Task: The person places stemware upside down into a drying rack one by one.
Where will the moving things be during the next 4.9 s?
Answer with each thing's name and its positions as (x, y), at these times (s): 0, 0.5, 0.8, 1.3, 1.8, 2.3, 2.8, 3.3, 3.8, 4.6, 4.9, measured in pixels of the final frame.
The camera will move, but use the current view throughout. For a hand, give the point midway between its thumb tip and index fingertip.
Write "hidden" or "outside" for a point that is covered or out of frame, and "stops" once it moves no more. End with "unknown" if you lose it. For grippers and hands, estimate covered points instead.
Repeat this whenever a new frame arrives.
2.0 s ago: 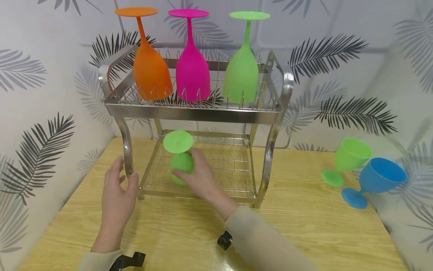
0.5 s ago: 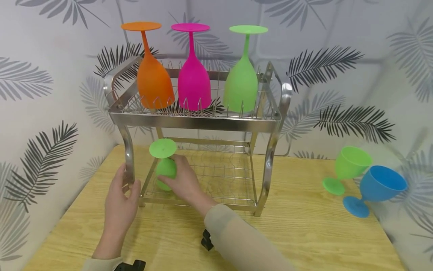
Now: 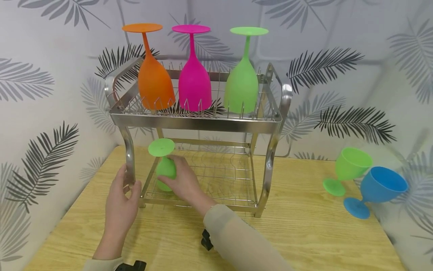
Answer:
left hand: (141, 169) (141, 169) (142, 168) (141, 169) (141, 169) (141, 169) (147, 169) (160, 170) (174, 170) (203, 172) (212, 172)
right hand: (169, 163) (170, 162) (171, 163) (170, 165) (174, 166) (176, 165) (186, 167) (196, 173) (210, 181) (245, 182) (257, 184)

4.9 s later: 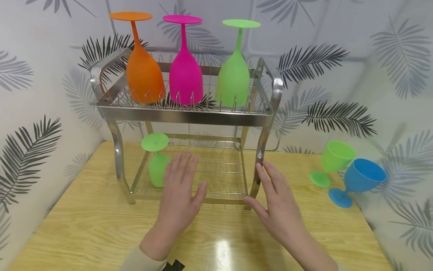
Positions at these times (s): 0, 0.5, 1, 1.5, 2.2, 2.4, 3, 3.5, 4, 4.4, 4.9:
left hand: (204, 167) (215, 168) (228, 168) (237, 170) (247, 171) (248, 170) (252, 169) (254, 170) stops
right hand: (248, 177) (268, 172) (287, 168) (306, 164) (335, 166) (341, 167) (355, 169) (358, 171) (358, 170) (359, 168) (361, 168)

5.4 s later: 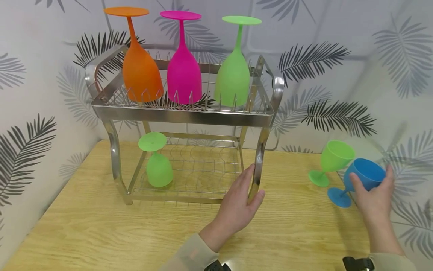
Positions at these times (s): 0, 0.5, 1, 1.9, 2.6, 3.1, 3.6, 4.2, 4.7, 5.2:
blue plastic goblet: (357, 179) (358, 179) (358, 181) (352, 177) (337, 173) (332, 173) (327, 174) (320, 173) (312, 173) (302, 172)
right hand: (362, 167) (364, 167) (363, 169) (359, 167) (346, 162) (342, 162) (340, 162) (337, 161) (330, 159) (318, 158)

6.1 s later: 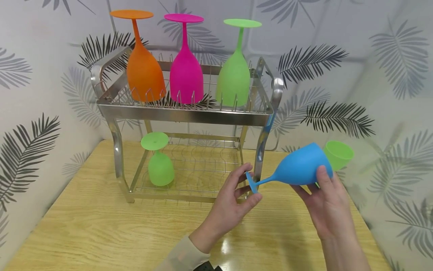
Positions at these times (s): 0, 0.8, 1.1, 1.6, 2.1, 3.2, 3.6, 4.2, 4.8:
blue plastic goblet: (293, 169) (288, 170) (285, 172) (277, 179) (268, 185) (254, 197) (248, 199) (244, 201) (239, 203)
left hand: (255, 175) (251, 174) (248, 173) (241, 172) (237, 172) (234, 178) (232, 179) (230, 180) (227, 177)
right hand: (310, 158) (305, 158) (310, 159) (306, 162) (287, 169) (250, 190) (244, 195) (239, 197) (236, 198)

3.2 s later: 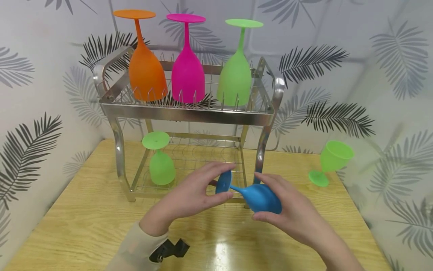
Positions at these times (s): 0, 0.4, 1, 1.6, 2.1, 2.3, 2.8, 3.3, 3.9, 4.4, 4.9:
blue plastic goblet: (254, 196) (249, 198) (244, 201) (240, 202) (236, 200) (234, 197) (230, 188) (224, 185) (220, 179) (216, 172) (214, 168)
left hand: (235, 177) (233, 178) (231, 179) (228, 177) (218, 166) (211, 165) (195, 162) (180, 162) (166, 161) (149, 159) (134, 158)
right hand: (251, 190) (245, 194) (240, 196) (236, 197) (232, 195) (230, 192) (227, 182) (222, 177) (218, 173) (214, 167) (213, 164)

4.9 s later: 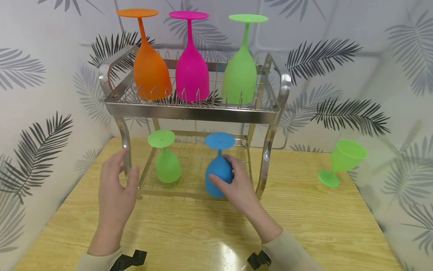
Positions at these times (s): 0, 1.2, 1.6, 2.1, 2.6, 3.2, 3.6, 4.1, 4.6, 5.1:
blue plastic goblet: (219, 167) (210, 159) (207, 159) (202, 160) (198, 161) stops
right hand: (218, 162) (210, 156) (207, 155) (203, 157) (199, 158) stops

